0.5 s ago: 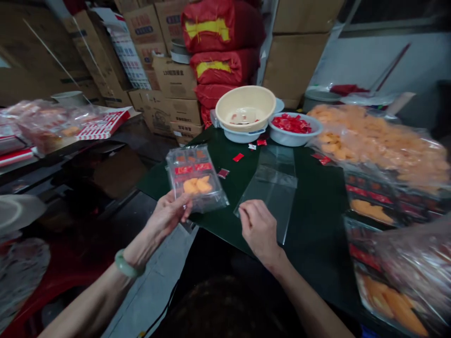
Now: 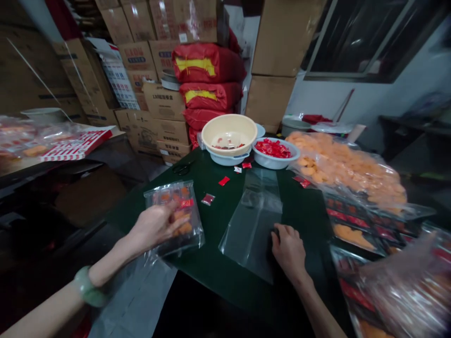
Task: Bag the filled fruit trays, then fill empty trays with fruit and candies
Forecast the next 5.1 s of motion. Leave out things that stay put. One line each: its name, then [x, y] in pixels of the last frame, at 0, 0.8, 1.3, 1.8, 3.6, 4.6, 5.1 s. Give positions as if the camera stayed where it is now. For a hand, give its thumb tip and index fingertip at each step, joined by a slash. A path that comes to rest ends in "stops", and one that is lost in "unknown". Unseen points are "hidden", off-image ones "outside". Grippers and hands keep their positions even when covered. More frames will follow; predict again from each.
filled fruit tray: [350, 225] [350, 225] [348, 220] [345, 216] outside outside outside
clear plastic bag: [250, 235] [250, 235] [250, 235] [250, 235] [258, 233] [271, 243] [266, 257]
left hand: [184, 217]/[179, 212] [303, 209]/[298, 208] unknown
right hand: [276, 233]/[275, 228] [265, 247]/[265, 235] unknown

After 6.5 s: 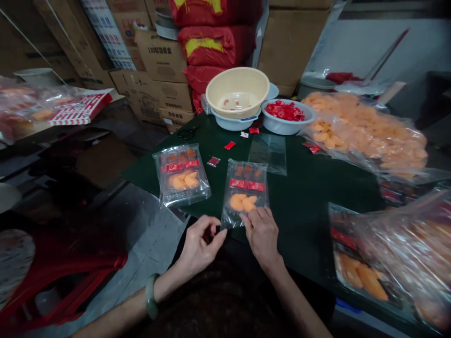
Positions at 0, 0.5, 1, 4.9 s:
filled fruit tray: [246, 192] [248, 200] [169, 159] hidden
clear plastic bag: [246, 192] [248, 200] [169, 159] hidden
pile of bagged fruit trays: [416, 253] [416, 253] [416, 253] [228, 165]
left hand: [223, 229]/[219, 230] [252, 210]/[251, 222] [172, 176]/[171, 185] [218, 207]/[214, 209]
right hand: [244, 214]/[247, 225] [262, 225]/[264, 242] [225, 193]/[224, 196] [266, 136]/[264, 146]

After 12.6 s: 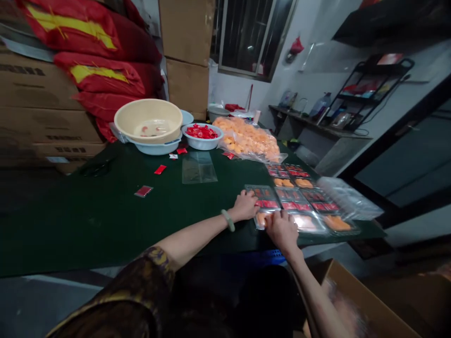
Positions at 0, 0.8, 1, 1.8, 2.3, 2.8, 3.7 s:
filled fruit tray: [265, 206] [241, 200] [238, 202] [220, 223] [222, 233] [218, 257] [206, 208]
clear plastic bag: [199, 167] [199, 167] [199, 167] [199, 166] [203, 181] [213, 192] [205, 202]
left hand: [259, 206]/[260, 203] [233, 207]/[233, 197] [221, 196]/[223, 191] [198, 179]/[198, 182] [203, 197]/[209, 203] [191, 208]/[187, 217] [188, 229]/[193, 237]
right hand: [269, 216]/[275, 216] [244, 197]/[250, 195] [242, 197]/[243, 197] [223, 203]/[223, 206] [223, 212]/[221, 202] [225, 230]/[227, 214] [220, 227]/[219, 226]

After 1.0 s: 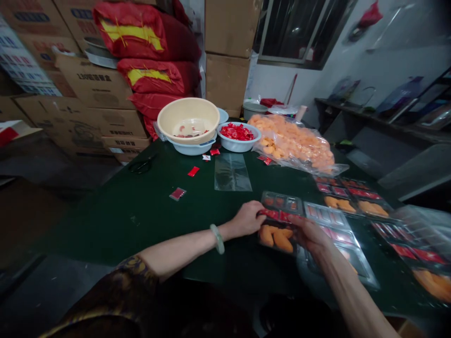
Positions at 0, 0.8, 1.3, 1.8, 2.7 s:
filled fruit tray: [279, 223] [260, 251] [263, 267] [259, 300] [243, 228]
clear plastic bag: [232, 172] [233, 170] [238, 191] [249, 205] [240, 217]
left hand: [259, 212]/[261, 206] [232, 185]/[231, 189] [240, 214]/[246, 221] [225, 223]/[220, 232] [222, 251]/[227, 261]
right hand: [285, 218]/[286, 217] [266, 227]/[262, 227] [267, 242]/[260, 221] [270, 269]/[268, 239] [258, 254]/[257, 252]

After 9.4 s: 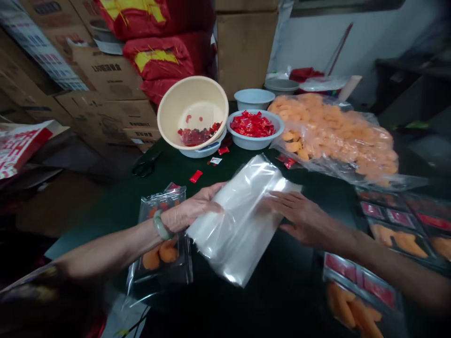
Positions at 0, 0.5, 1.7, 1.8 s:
stack of clear plastic bags: [243, 218] [219, 290] [247, 262] [247, 257]
left hand: [227, 212]/[236, 186] [198, 298]/[226, 242] [234, 240]/[260, 235] [233, 233]/[256, 229]
right hand: [282, 221]/[264, 205] [281, 260]/[286, 269] [322, 201]/[324, 195] [286, 235]/[301, 220]

